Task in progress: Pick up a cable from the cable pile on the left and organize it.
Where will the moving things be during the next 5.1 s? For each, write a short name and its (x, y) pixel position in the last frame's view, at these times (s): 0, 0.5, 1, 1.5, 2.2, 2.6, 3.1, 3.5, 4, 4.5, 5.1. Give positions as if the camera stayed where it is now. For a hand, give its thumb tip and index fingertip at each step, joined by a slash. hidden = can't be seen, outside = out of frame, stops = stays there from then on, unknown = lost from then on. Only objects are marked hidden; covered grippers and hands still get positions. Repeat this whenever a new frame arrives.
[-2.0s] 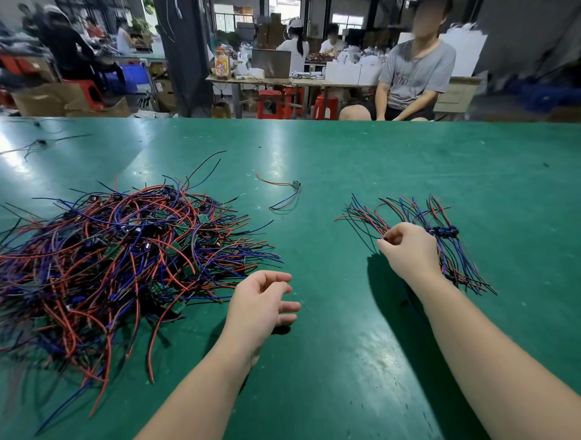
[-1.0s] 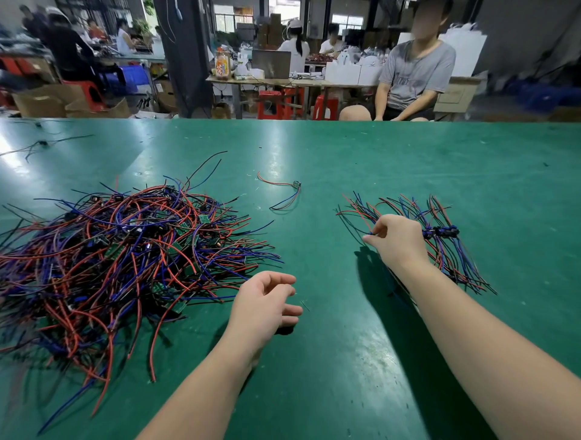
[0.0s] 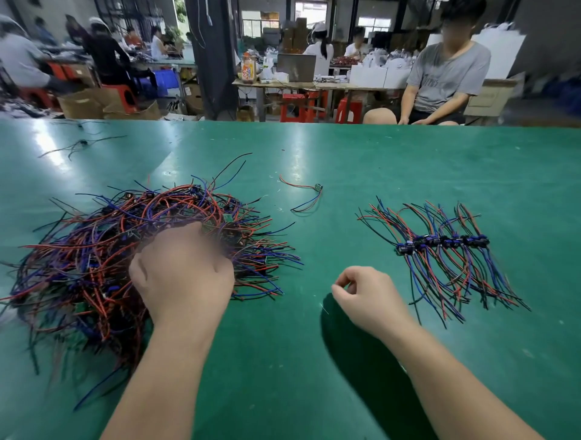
small circuit board with red, blue and black wires: hidden hidden (181, 224) (185, 192) (346, 230) (331, 280) (336, 292) (345, 297) (343, 303) (306, 261) (380, 257)
left hand: (219, 258)/(197, 227) (209, 241)/(214, 229) (183, 230)/(177, 213) (168, 185)/(168, 187) (307, 242)/(308, 254) (343, 287)/(327, 283) (342, 298)/(341, 300) (351, 306)/(349, 308) (350, 314)/(348, 314) (310, 263)/(314, 266) (334, 275)/(342, 285)
right hand: (335, 285)/(337, 294) (339, 282)/(338, 291) (338, 282)/(337, 292) (336, 280)/(335, 290) (367, 241)/(359, 219) (331, 269)/(332, 272) (343, 260)/(346, 266) (384, 242)/(381, 241) (402, 236)/(399, 245) (315, 286)/(316, 256) (378, 248)/(362, 235)

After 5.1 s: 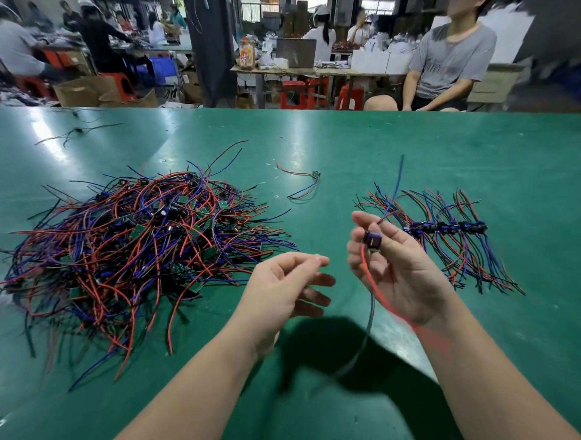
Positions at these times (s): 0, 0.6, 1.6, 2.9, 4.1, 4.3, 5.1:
small circuit board with red, blue and black wires: (372, 239) (327, 290) (310, 286) (395, 233) stops
small circuit board with red, blue and black wires: hidden hidden hidden hidden (298, 235) (314, 253) (336, 308)
left hand: (326, 259)/(334, 268) (339, 287)/(333, 301) (323, 272)/(318, 291) (129, 201)/(124, 178) (281, 233)/(283, 242) (299, 251)/(302, 265) (344, 320)/(335, 319)
right hand: (370, 230)/(354, 218) (332, 255)/(328, 254) (322, 257)/(332, 268) (390, 233)/(389, 225) (298, 276)/(290, 251) (325, 244)/(317, 232) (368, 227)/(376, 234)

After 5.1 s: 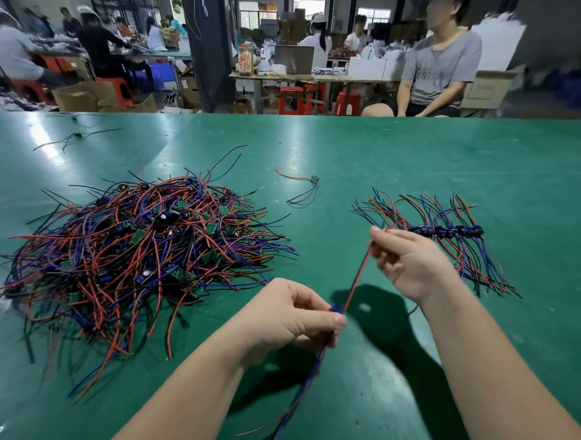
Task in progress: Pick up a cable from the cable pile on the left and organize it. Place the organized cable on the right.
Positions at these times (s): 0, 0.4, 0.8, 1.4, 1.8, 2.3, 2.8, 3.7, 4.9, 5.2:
small circuit board with red, blue and black wires: (336, 312) (313, 266) (303, 247) (381, 253) (320, 307) (331, 312) (314, 298) (420, 224) (405, 245) (405, 245)
small circuit board with red, blue and black wires: hidden hidden hidden hidden hidden hidden hidden hidden (203, 232) (247, 255)
small circuit board with red, blue and black wires: hidden hidden hidden hidden hidden hidden hidden hidden (205, 241) (244, 265)
small circuit board with red, blue and black wires: hidden hidden hidden hidden hidden hidden hidden hidden (198, 231) (240, 249)
left hand: (345, 324)/(336, 323) (315, 275)/(314, 275) (305, 255)/(317, 255) (243, 210)/(254, 232) (339, 302)/(330, 310) (351, 321)/(336, 320) (332, 291)/(320, 294) (291, 277)/(305, 252) (209, 228)/(199, 224) (262, 246)/(261, 245)
right hand: (368, 231)/(375, 238) (402, 224)/(396, 233) (321, 275)/(311, 249) (380, 242)/(354, 233) (312, 297)/(309, 278) (358, 248)/(356, 249) (394, 234)/(396, 235) (418, 227)/(421, 212) (322, 273)/(312, 266) (311, 271)/(300, 270)

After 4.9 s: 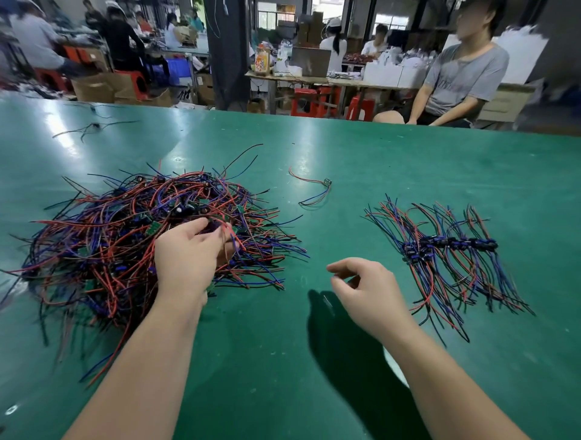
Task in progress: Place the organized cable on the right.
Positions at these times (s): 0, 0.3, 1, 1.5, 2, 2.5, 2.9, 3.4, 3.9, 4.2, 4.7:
small circuit board with red, blue and black wires: (218, 229) (261, 254) (312, 268) (308, 273) (400, 242) (332, 277) (339, 282) (345, 290) (316, 237) (317, 240) (379, 267)
small circuit board with red, blue and black wires: (221, 238) (260, 263) (308, 286) (309, 295) (326, 303) stops
small circuit board with red, blue and black wires: (213, 227) (255, 248) (290, 263) (298, 276) (251, 266) (262, 264) (273, 262) stops
left hand: (224, 225)/(213, 220) (277, 246)/(276, 245) (297, 247)/(293, 305) (309, 273)/(307, 276) (260, 244)/(256, 263) (331, 265)/(318, 281) (343, 290)/(339, 299) (355, 294)/(351, 306) (309, 236)/(314, 246) (331, 249)/(323, 247) (363, 289)/(374, 276)
right hand: (333, 277)/(323, 269) (323, 274)/(312, 272) (315, 294)/(307, 260) (310, 288)/(305, 278) (423, 242)/(400, 228) (341, 274)/(338, 274) (352, 257)/(356, 261) (402, 234)/(408, 238) (332, 277)/(336, 259) (351, 267)/(330, 249) (364, 254)/(365, 248)

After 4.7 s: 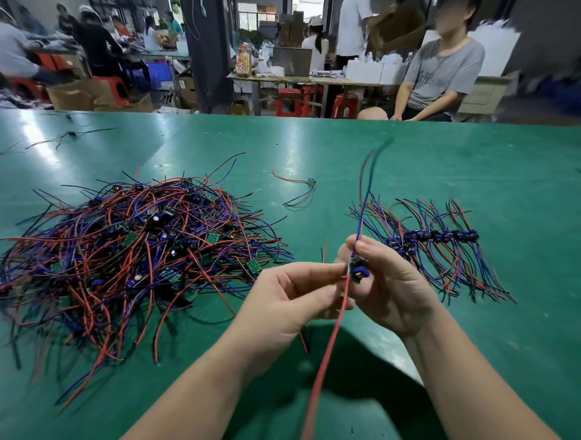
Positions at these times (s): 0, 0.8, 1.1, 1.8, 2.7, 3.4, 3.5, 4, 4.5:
small circuit board with red, blue and black wires: (358, 267) (351, 328) (329, 309) (407, 210) (412, 238) stops
small circuit board with red, blue and black wires: (309, 306) (309, 306) (309, 306) (309, 306) (312, 253) (322, 282) (323, 286) (314, 279) (321, 302)
left hand: (344, 290)/(355, 276) (361, 334)/(352, 339) (340, 306)/(330, 310) (319, 302)/(325, 270) (315, 264)/(316, 262) (315, 267)/(327, 289) (323, 277)/(320, 288) (326, 284)/(318, 280) (338, 308)/(329, 306)
right hand: (344, 254)/(345, 248) (384, 239)/(388, 239) (395, 229)/(405, 234) (405, 215)/(398, 209) (330, 256)/(309, 256) (314, 264)/(313, 253) (315, 265)/(315, 253) (315, 264)/(316, 258) (325, 280)/(328, 274)

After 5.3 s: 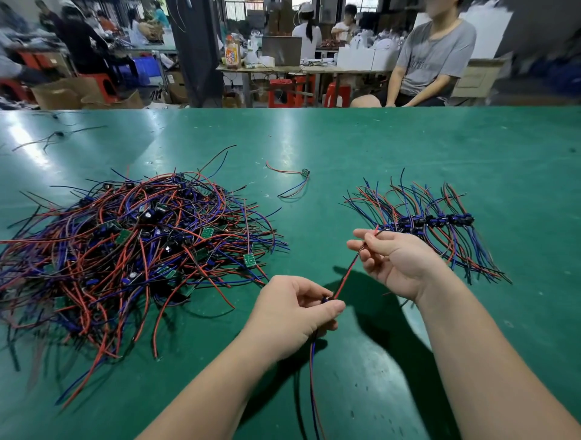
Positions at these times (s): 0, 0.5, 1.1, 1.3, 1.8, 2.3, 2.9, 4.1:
small circuit board with red, blue and black wires: (327, 300) (326, 307) (311, 276) (296, 245) (335, 250) (317, 282) (340, 296) (329, 251)
left hand: (342, 306)/(335, 303) (342, 307)/(345, 302) (309, 269)/(319, 261) (288, 242)/(287, 240) (301, 246)/(314, 259) (321, 277)/(325, 296) (335, 289)/(352, 312) (326, 288)/(329, 255)
right hand: (361, 237)/(352, 235) (361, 236)/(350, 229) (335, 240)/(327, 246) (291, 282)/(290, 247) (333, 238)/(328, 244) (319, 252)/(322, 256) (380, 219)/(385, 229) (320, 243)/(331, 237)

